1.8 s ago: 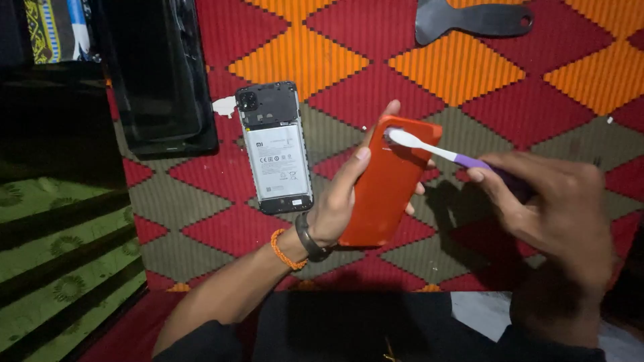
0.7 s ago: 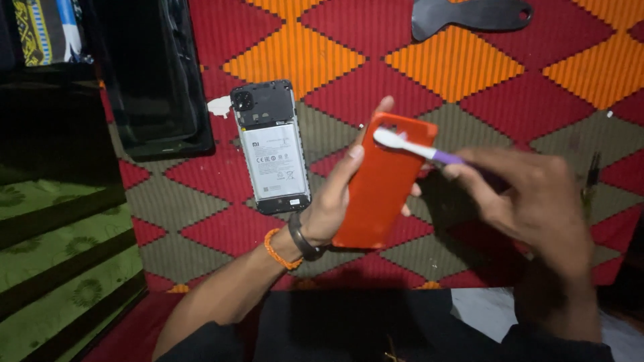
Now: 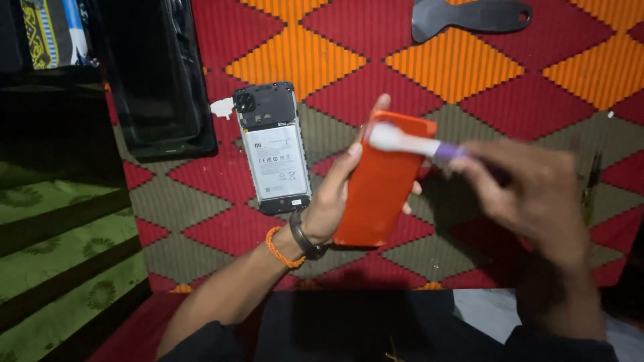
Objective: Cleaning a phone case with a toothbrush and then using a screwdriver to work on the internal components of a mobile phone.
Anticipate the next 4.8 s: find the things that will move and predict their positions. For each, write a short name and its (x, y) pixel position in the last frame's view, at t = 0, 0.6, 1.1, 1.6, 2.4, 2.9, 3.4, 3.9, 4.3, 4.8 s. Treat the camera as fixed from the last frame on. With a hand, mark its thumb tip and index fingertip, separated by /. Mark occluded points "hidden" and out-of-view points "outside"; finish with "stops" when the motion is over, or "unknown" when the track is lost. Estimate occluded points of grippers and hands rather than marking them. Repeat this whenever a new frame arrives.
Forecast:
orange phone back cover: (384, 180) (383, 179) (395, 171) (325, 21) (303, 27) stops
purple and white toothbrush: (449, 152) (453, 154) (530, 92) (540, 92) (489, 88) (494, 90) (546, 70) (577, 74) (509, 81) (486, 77)
opened phone with exposed battery: (273, 148) (273, 148) (273, 148) (273, 148) (301, 157) (387, 181) stops
left hand: (358, 145)/(384, 100) (357, 151)/(381, 97) (399, 242)/(384, 126) (332, 60)/outside (338, 184)/(288, 133) (413, 213)/(387, 159) (341, 170)/(314, 118) stops
right hand: (466, 164)/(460, 149) (461, 167)/(461, 149) (526, 105)/(520, 98) (545, 108)/(534, 99) (500, 110)/(502, 94) (498, 116)/(506, 102) (537, 104)/(551, 93) (570, 100)/(587, 76) (520, 103)/(528, 79) (506, 83)/(505, 65)

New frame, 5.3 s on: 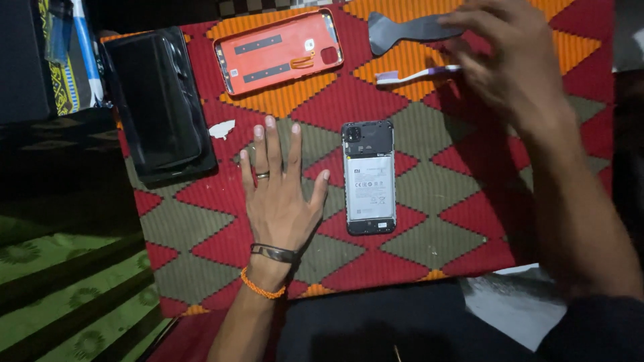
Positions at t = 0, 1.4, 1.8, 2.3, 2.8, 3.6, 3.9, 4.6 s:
yellow-handled screwdriver: (558, 166) (558, 166) (559, 165) (513, 174) (442, 217) (435, 196) (462, 181) (424, 110)
dark grey plastic scraper: (416, 29) (388, 37) stops
left hand: (325, 170)/(294, 125) (327, 170)/(298, 126) (325, 175)/(299, 128) (380, 196)/(382, 167) (399, 219)/(413, 201) (395, 202)/(404, 184) (400, 216)/(395, 157) (377, 228)/(369, 133)
right hand: (450, 42)/(445, 19) (598, 132)/(606, 127) (568, 179)/(570, 171) (524, 178)/(545, 171) (444, 228)/(464, 218) (513, 191)/(525, 166) (464, 186)/(470, 158) (427, 115)/(436, 97)

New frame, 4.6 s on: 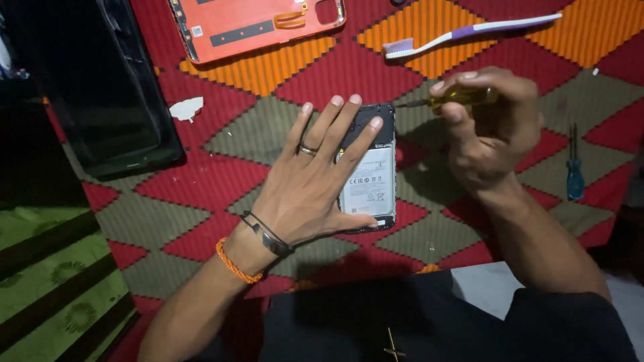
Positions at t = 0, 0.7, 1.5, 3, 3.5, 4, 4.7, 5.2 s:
yellow-handled screwdriver: (448, 100) (437, 100) (434, 107) (428, 111) (425, 111) (425, 109) (427, 101) (430, 101)
left hand: (375, 225)/(375, 122) (379, 212)/(373, 120) (379, 213)/(372, 121) (412, 112)/(432, 100) (420, 123)/(427, 103) (417, 119)/(427, 101) (410, 103)/(427, 89) (411, 108)/(434, 89)
right hand: (453, 108)/(468, 85) (437, 108)/(456, 88) (443, 99)/(432, 98) (427, 118)/(440, 81) (421, 119)/(438, 93) (427, 114)/(441, 98) (434, 105)/(445, 86) (438, 109)/(452, 82)

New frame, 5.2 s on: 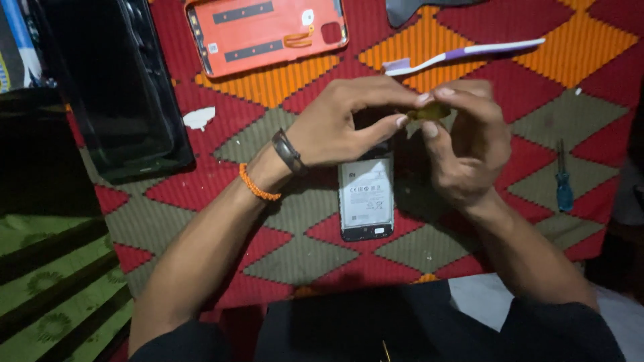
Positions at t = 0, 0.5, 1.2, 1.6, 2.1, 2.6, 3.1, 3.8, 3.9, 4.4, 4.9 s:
yellow-handled screwdriver: (423, 114) (422, 120) (422, 118) (422, 120) (419, 122) (421, 123) (414, 120) (417, 116) (419, 118) (414, 122) (410, 119)
left hand: (405, 120)/(426, 102) (407, 123)/(426, 112) (411, 128)/(429, 111) (406, 121)/(428, 111) (414, 128)/(430, 116) (408, 124)/(427, 113) (407, 124)/(426, 113) (397, 110)/(416, 86) (384, 104)/(393, 96) (368, 124)/(368, 115) (364, 127)/(340, 120)
right hand: (430, 121)/(442, 97) (423, 126)/(437, 98) (420, 121)/(431, 107) (436, 129)/(434, 111) (422, 124)/(432, 113) (429, 138)/(430, 109) (420, 133)/(426, 113) (437, 135)/(433, 112) (439, 121)/(439, 105) (425, 128)/(445, 116) (436, 121)/(440, 110)

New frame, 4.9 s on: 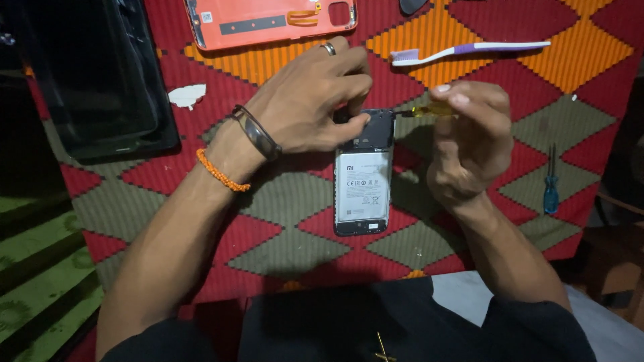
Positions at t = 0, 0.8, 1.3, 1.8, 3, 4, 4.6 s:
left hand: (367, 117)/(343, 108) (376, 119)/(372, 106) stops
right hand: (446, 116)/(455, 104) (435, 120)/(452, 111) (449, 122)/(451, 103) (447, 126)/(445, 105) (429, 111)/(445, 108) (451, 123)/(452, 98) (431, 112)/(451, 102)

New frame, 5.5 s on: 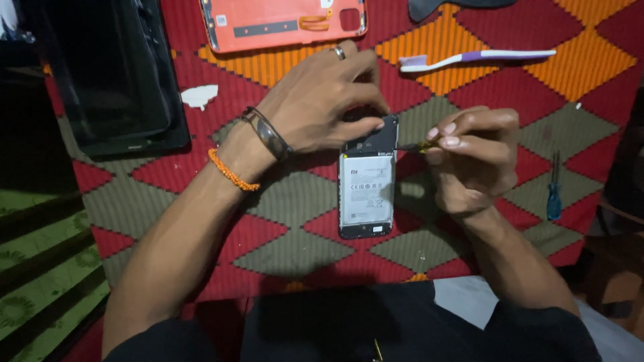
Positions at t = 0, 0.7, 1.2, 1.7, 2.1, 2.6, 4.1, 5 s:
left hand: (384, 125)/(379, 108) (383, 126)/(377, 110) (383, 125)/(377, 111) (384, 136)/(384, 107) (383, 137)/(388, 108) (383, 138)/(388, 108) (354, 193)/(366, 121) (354, 194)/(364, 123)
right hand: (433, 149)/(451, 144) (431, 143)/(447, 138) (431, 146)/(446, 139) (433, 145)/(447, 138) (423, 151)/(441, 149) (434, 181)/(442, 171) (432, 158)/(441, 150) (456, 185)/(441, 153)

